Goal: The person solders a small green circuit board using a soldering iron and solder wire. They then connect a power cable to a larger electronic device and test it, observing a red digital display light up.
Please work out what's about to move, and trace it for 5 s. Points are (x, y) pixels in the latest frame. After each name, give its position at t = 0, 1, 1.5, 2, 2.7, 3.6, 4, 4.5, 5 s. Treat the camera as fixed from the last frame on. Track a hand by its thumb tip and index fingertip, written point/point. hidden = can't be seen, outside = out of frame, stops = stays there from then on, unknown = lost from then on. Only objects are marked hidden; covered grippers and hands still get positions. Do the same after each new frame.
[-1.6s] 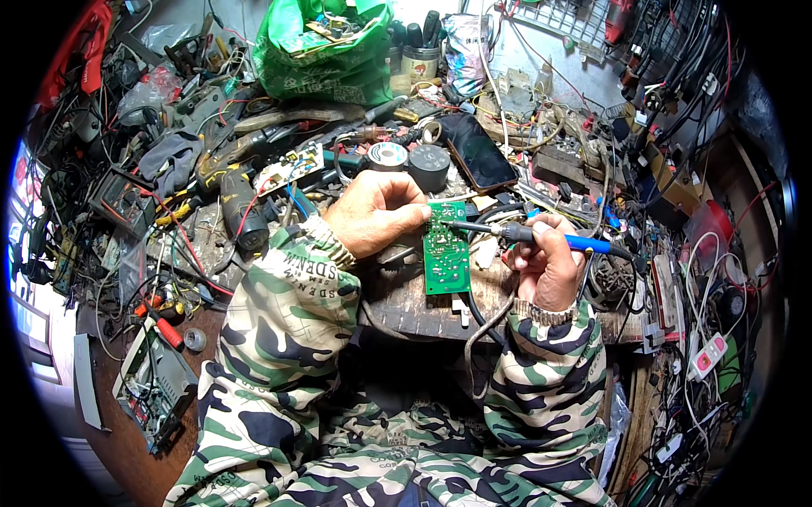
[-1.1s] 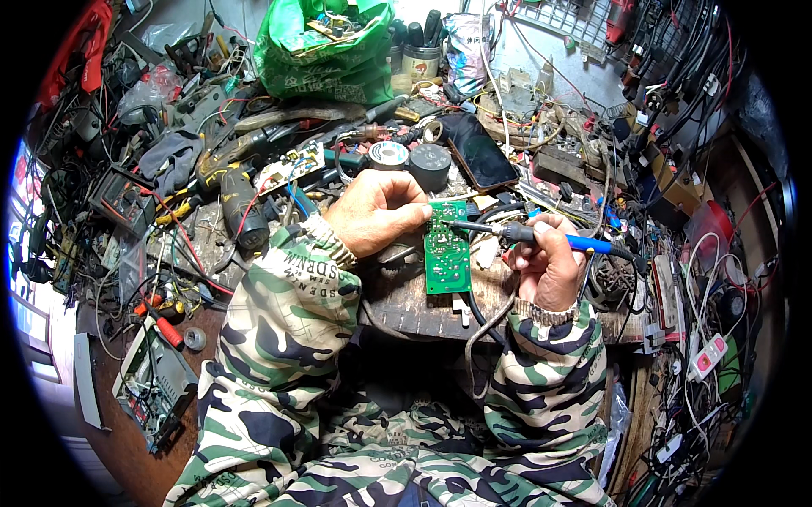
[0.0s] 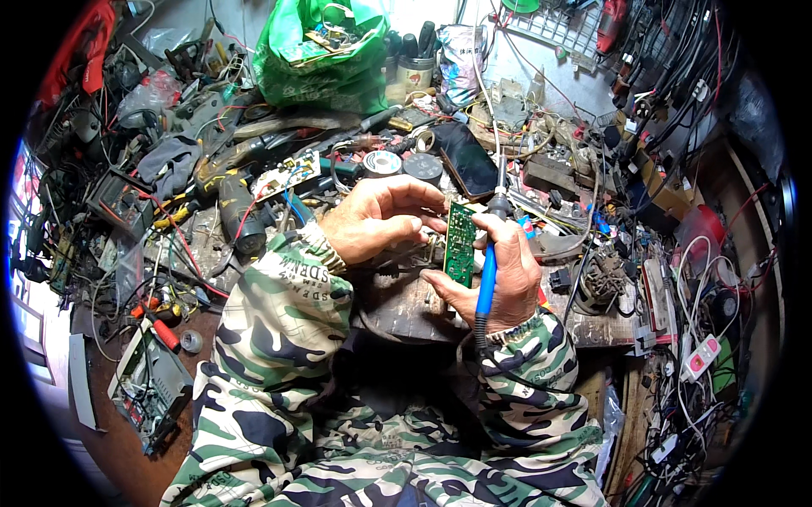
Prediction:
small green and orange circuit board: (459, 245) (464, 240) (450, 243) (425, 230) (435, 237) stops
blue-handled soldering iron: (492, 247) (507, 249) (482, 244) (529, 229) (529, 242) (526, 247) stops
left hand: (424, 225)/(443, 200) (456, 244)/(457, 238) (447, 240)/(450, 229) (427, 217)/(434, 207) (435, 226)/(438, 216) stops
right hand: (435, 268)/(480, 210) (457, 265)/(494, 214) (442, 267)/(467, 221) (576, 243)/(520, 204) (531, 230)/(525, 224) (520, 233)/(514, 229) stops

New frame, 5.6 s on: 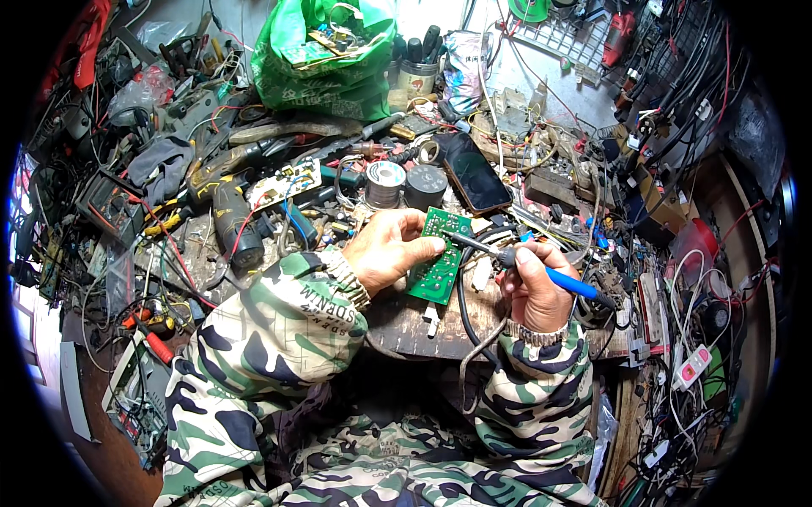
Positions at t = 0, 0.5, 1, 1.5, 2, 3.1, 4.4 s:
right hand: (521, 251)/(516, 247) (522, 251)/(516, 247) (522, 251)/(516, 247) (541, 252)/(533, 245) (524, 253)/(518, 247) stops

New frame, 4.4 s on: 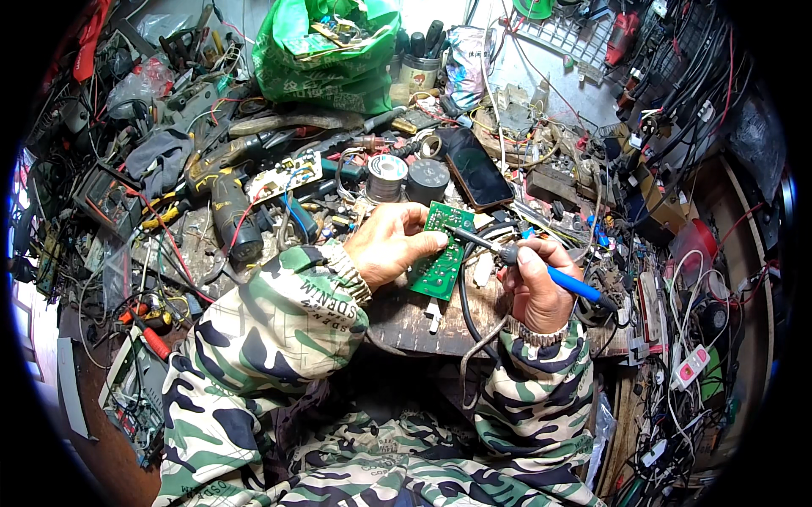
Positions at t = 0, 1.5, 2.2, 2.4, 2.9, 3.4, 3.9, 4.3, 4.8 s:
small green and orange circuit board: (441, 251) (442, 251) (441, 251) (438, 253) (447, 253) (438, 255) (448, 259) (444, 241) (290, 94)
blue-handled soldering iron: (529, 264) (549, 254) (541, 261) (544, 260) (672, 196) (650, 138) (637, 142) (642, 135) hidden
left hand: (445, 241)/(449, 231) (443, 243)/(446, 228) (439, 244)/(444, 231) (443, 238)/(446, 238) (448, 243)/(454, 228) (437, 249)/(444, 231) (445, 251)/(450, 236) (439, 233)/(443, 221) (248, 73)/(283, 69)
right hand: (522, 251)/(518, 243) (564, 248)/(550, 238) (538, 250)/(532, 243) (543, 249)/(532, 237) (664, 183)/(667, 183) (644, 131)/(638, 140) (627, 134)/(623, 132) (616, 171)/(615, 171) (473, 289)/(481, 269)

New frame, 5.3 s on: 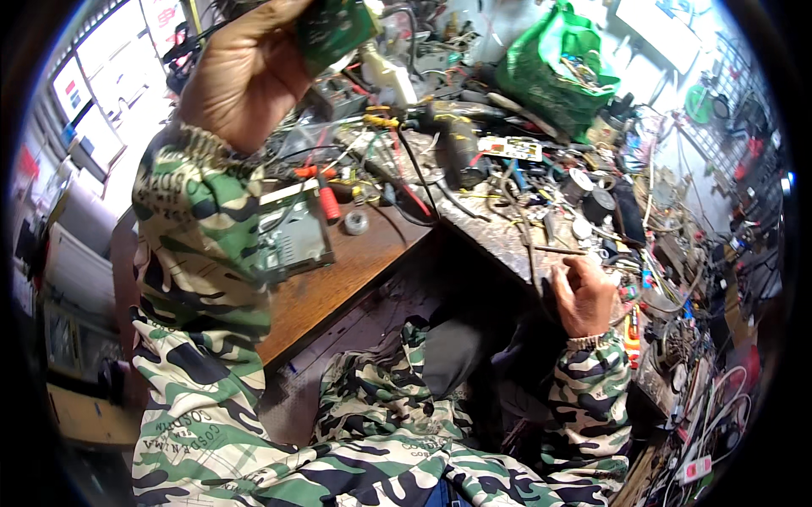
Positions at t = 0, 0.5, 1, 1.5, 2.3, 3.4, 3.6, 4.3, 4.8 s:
small green and orange circuit board: (336, 28) (200, 248) (213, 268) (204, 251) (198, 259) (209, 266) stops
black power cable: (416, 171) (309, 267) (283, 270) (280, 262) (252, 270) (257, 280) stops
left hand: (293, 1)/outside (188, 237)/(214, 211) (196, 263)/(229, 239) (188, 244)/(212, 216) (183, 237)/(219, 222) (200, 253)/(224, 222) (207, 248)/(222, 224) (180, 231)/(222, 227) (182, 230)/(221, 228)
right hand: (561, 270)/(568, 263) (569, 262)/(575, 257) (581, 278)/(585, 274) (573, 259)/(578, 259) (264, 289)/(257, 257) (266, 282)/(251, 262) stops

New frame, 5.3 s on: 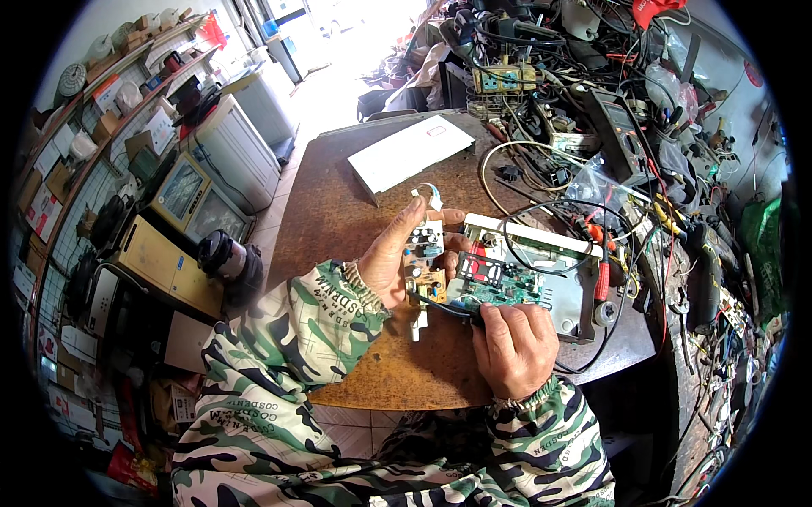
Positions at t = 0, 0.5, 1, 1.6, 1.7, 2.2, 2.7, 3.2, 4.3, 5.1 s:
small green and orange circuit board: (425, 261) (428, 260) (425, 261) (424, 264) (420, 266) (403, 294) (405, 308) (416, 316) (424, 318) (433, 341)
black power cable: (478, 319) (480, 317) (479, 327) (478, 336) (476, 337) (464, 352) (454, 366) (452, 365) (449, 363) (457, 389)
left hand: (412, 200)/(460, 219) (413, 196)/(461, 218) (413, 195)/(459, 217) (411, 194)/(456, 218) (407, 196)/(454, 221) (417, 240)/(443, 259) (415, 265)/(424, 265) (409, 298)/(423, 267) (413, 310)/(425, 295) (433, 316)/(436, 304)
right hand: (485, 326)/(487, 305) (490, 324)/(490, 305) (490, 333)/(491, 313) (488, 340)/(489, 321) (486, 342)/(487, 322) (470, 353)/(477, 336) (463, 372)/(465, 353) (459, 369)/(463, 351) (457, 370)/(464, 352) (461, 390)/(473, 373)

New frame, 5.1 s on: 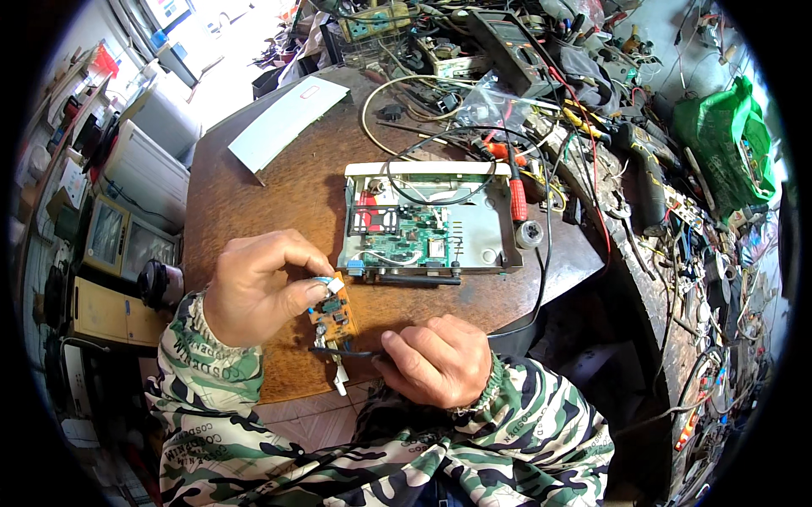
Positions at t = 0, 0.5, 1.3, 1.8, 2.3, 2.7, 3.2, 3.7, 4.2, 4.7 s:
small green and orange circuit board: (330, 313) (429, 329) (494, 301) (466, 322) (474, 324) (479, 318) (472, 321) (476, 326) (477, 323) (485, 323)
black power cable: (383, 356) (481, 379) (540, 344) (512, 344) (508, 316) (519, 333) (527, 340) (530, 346) (519, 336) hidden
left hand: (322, 286)/(320, 272) (442, 223)/(441, 209) (471, 214)/(465, 193) (469, 304)/(505, 282) (453, 274)/(480, 275) (459, 268)/(483, 268) (478, 275)/(491, 262) (487, 275)/(506, 262) (379, 282)/(385, 247) (372, 283)/(380, 269)
right hand: (391, 356)/(391, 336) (479, 370)/(490, 350) (530, 348)/(544, 327) (494, 348)/(506, 322) (517, 248)/(530, 214) (544, 251)/(563, 229) (705, 320)/(724, 302) (530, 288)/(526, 260) (500, 232)/(506, 225) (474, 220)/(469, 211)

